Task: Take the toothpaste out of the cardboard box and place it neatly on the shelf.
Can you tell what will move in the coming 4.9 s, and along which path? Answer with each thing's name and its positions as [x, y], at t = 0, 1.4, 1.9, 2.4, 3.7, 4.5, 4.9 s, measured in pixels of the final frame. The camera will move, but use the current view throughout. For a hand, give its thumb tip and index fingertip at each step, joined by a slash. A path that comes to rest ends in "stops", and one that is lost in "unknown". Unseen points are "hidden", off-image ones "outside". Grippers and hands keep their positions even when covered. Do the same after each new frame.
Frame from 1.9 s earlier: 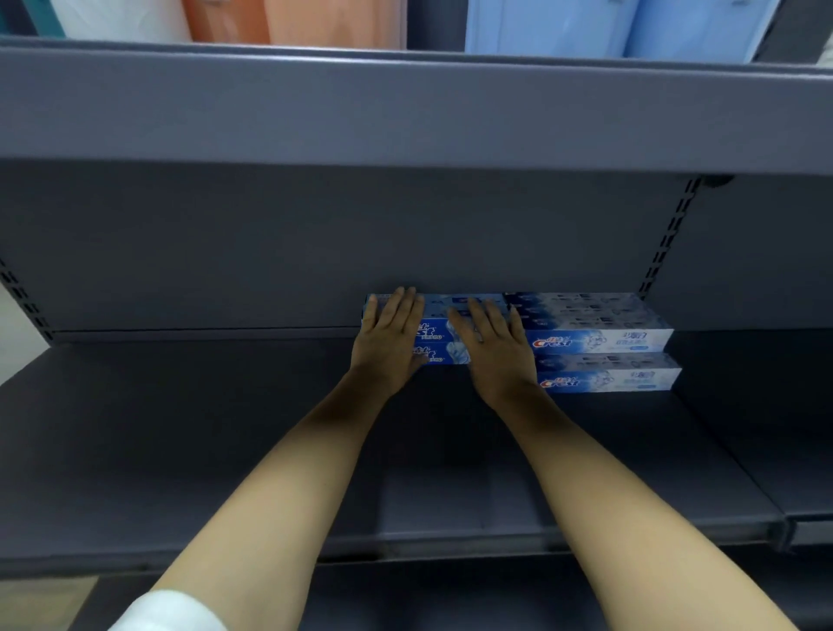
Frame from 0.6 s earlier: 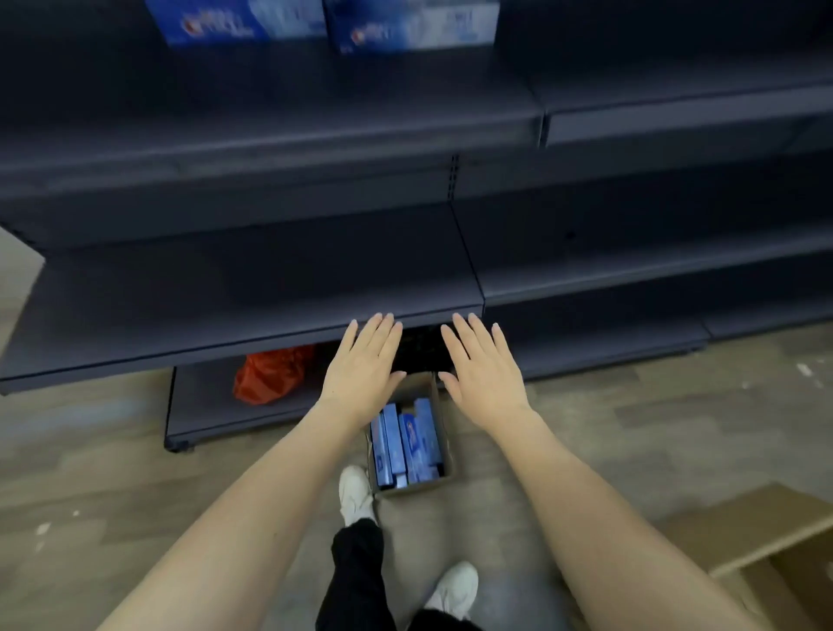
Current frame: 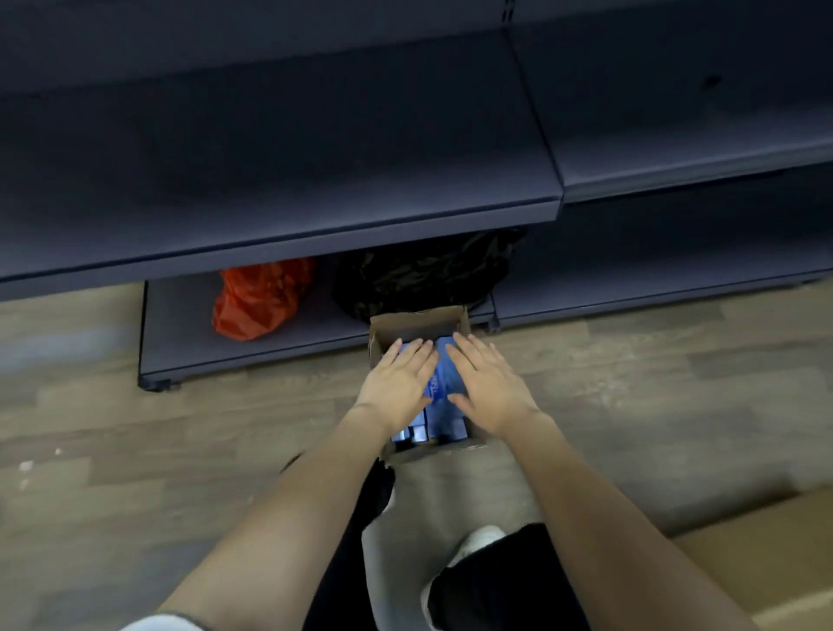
blue Crest toothpaste box: hidden [393, 397] [390, 397] [389, 399] [387, 364] hidden hidden
blue Crest toothpaste box: [450, 384] [451, 373] [444, 372] [443, 372] [450, 361] outside hidden
left hand: [433, 388]/[437, 339] [399, 404]/[405, 388] [396, 406]/[399, 393] [391, 408]/[398, 392] [380, 359]/[406, 338] unknown
right hand: [448, 385]/[448, 333] [434, 393]/[455, 366] [422, 391]/[441, 371] [438, 384]/[449, 362] [465, 389]/[460, 343] unknown

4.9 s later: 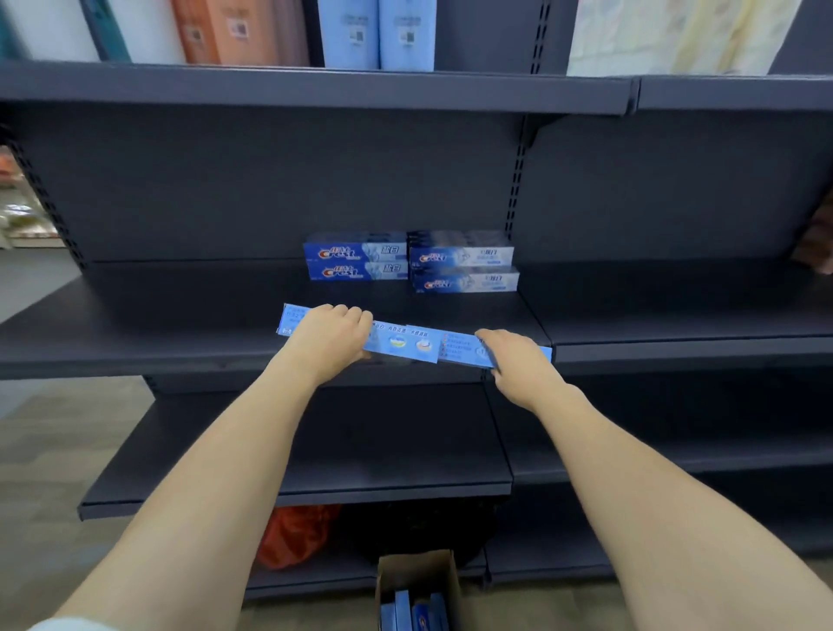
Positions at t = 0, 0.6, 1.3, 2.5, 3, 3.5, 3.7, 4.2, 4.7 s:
blue Crest toothpaste box: [361, 334] [340, 303] stops
blue Crest toothpaste box: [476, 349] [432, 305] [434, 303] [445, 295] [387, 280] [357, 286] [360, 282] [362, 276] [356, 272]
left hand: [378, 343]/[365, 316] [352, 311]/[350, 277] [370, 293]/[368, 276] [423, 287]/[423, 270] [376, 272]/[381, 260] [343, 280]/[345, 277] [343, 273]/[346, 274] [343, 266]/[349, 265] [348, 266]/[334, 278]
right hand: [502, 363]/[479, 331] [448, 313]/[437, 287] [435, 292]/[441, 293] [449, 303]/[455, 296] [401, 280]/[397, 268] [378, 279]/[372, 268] [381, 275]/[376, 265] [382, 268]/[379, 256] [377, 266]/[376, 263]

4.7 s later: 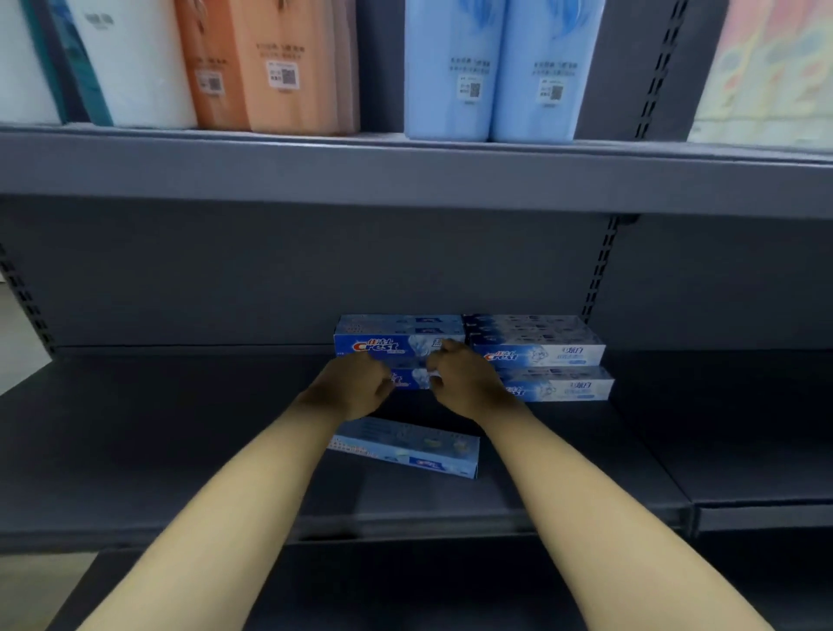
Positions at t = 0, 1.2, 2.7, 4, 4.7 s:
blue Crest toothpaste box: [400, 444] [401, 439] [401, 353] [400, 366] hidden
left hand: [396, 374]/[376, 386] [395, 434]/[398, 401] [385, 349]/[390, 325] [485, 461]/[462, 403] outside
right hand: [433, 372]/[429, 364] [456, 408]/[452, 412] [434, 353]/[428, 326] [503, 477]/[523, 438] outside

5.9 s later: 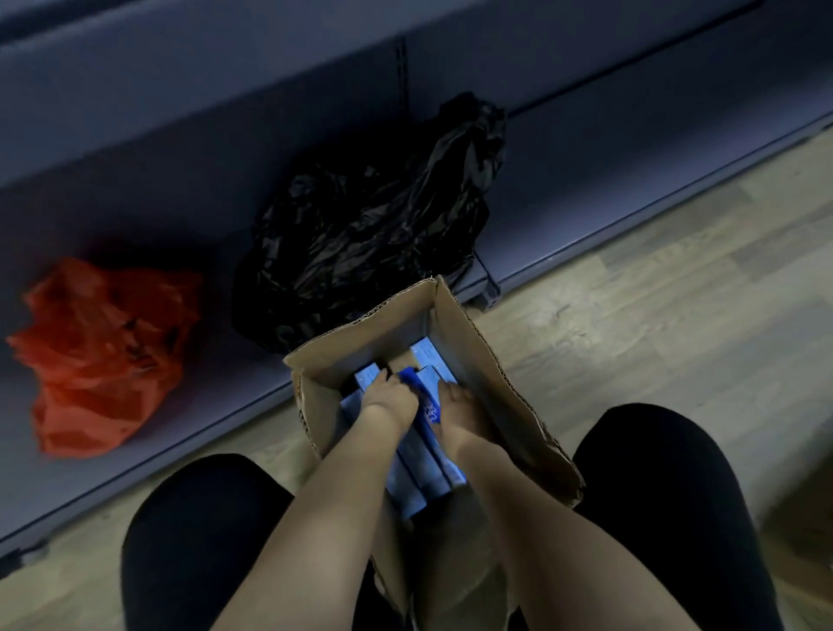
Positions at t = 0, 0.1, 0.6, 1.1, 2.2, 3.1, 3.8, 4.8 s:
blue Crest toothpaste box: [448, 415] [447, 412] [459, 414] [467, 406] [456, 393] hidden hidden hidden
blue Crest toothpaste box: [405, 433] [405, 432] [399, 431] [402, 433] [386, 430] hidden hidden hidden
left hand: [402, 406]/[408, 388] [399, 406]/[408, 394] [403, 404]/[412, 387] [399, 407]/[413, 391] [393, 433]/[413, 398] unknown
right hand: [436, 414]/[444, 378] [440, 414]/[447, 386] [443, 415]/[447, 407] [454, 425]/[455, 415] [493, 426]/[494, 353] unknown

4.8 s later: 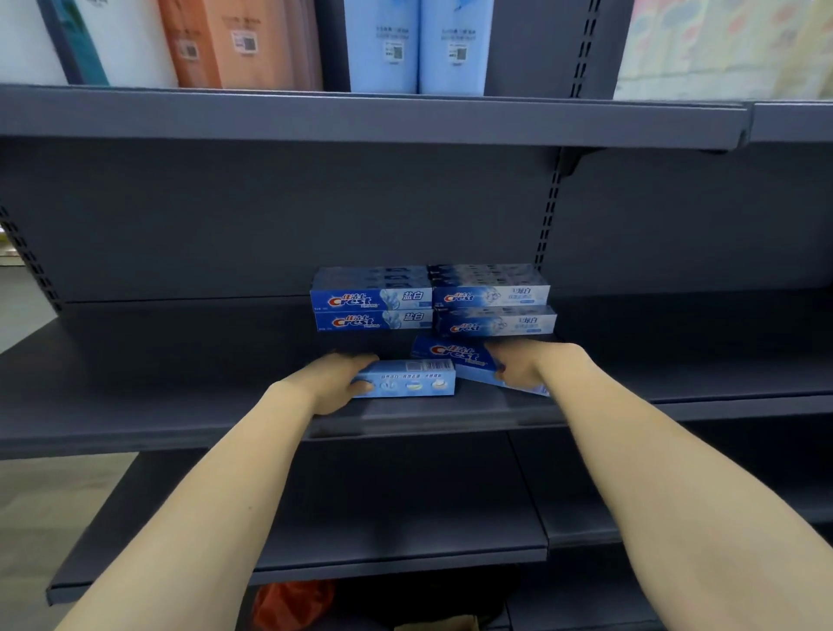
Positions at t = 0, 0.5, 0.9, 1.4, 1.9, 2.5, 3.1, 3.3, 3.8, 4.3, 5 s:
blue Crest toothpaste box: [482, 363] [470, 355] [477, 356] [440, 345] [392, 341] [375, 332] stops
left hand: [370, 381]/[375, 350] [396, 344]/[387, 322] [444, 335]/[438, 310] [417, 340]/[430, 316] [349, 332]/[363, 328] [331, 325]/[339, 320] [339, 318]/[332, 319] [335, 319]/[330, 317] [364, 329]/[351, 311] [349, 375]/[350, 356] [355, 402]/[343, 383]
right hand: [498, 367]/[485, 352] [495, 337]/[486, 313] [500, 356]/[509, 340] [478, 360]/[474, 331] [437, 333]/[431, 330] [417, 326]/[418, 325] [406, 319]/[406, 316] [407, 317]/[409, 312] [391, 328]/[403, 334] [417, 361]/[416, 344] [427, 385]/[428, 363]

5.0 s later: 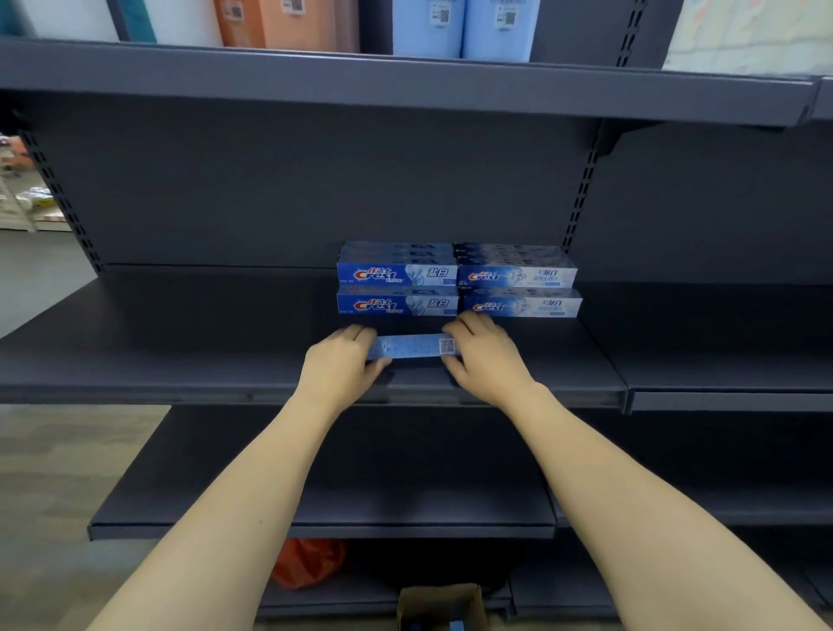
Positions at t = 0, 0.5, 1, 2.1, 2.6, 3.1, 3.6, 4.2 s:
blue Crest toothpaste box: [410, 346] [416, 357] [416, 353] [396, 282] [396, 283] [398, 281] [398, 281] hidden
left hand: [378, 372]/[368, 353] [387, 357]/[374, 316] [393, 354]/[390, 317] [366, 324]/[368, 287] [364, 311]/[370, 285] [395, 295]/[378, 249] [441, 377]/[423, 350] [452, 598]/[450, 550]
right hand: [450, 360]/[451, 338] [485, 350]/[471, 311] [437, 361]/[444, 326] [437, 324]/[435, 285] [431, 316]/[434, 285] [422, 294]/[435, 257] [462, 395]/[470, 365] outside/[511, 577]

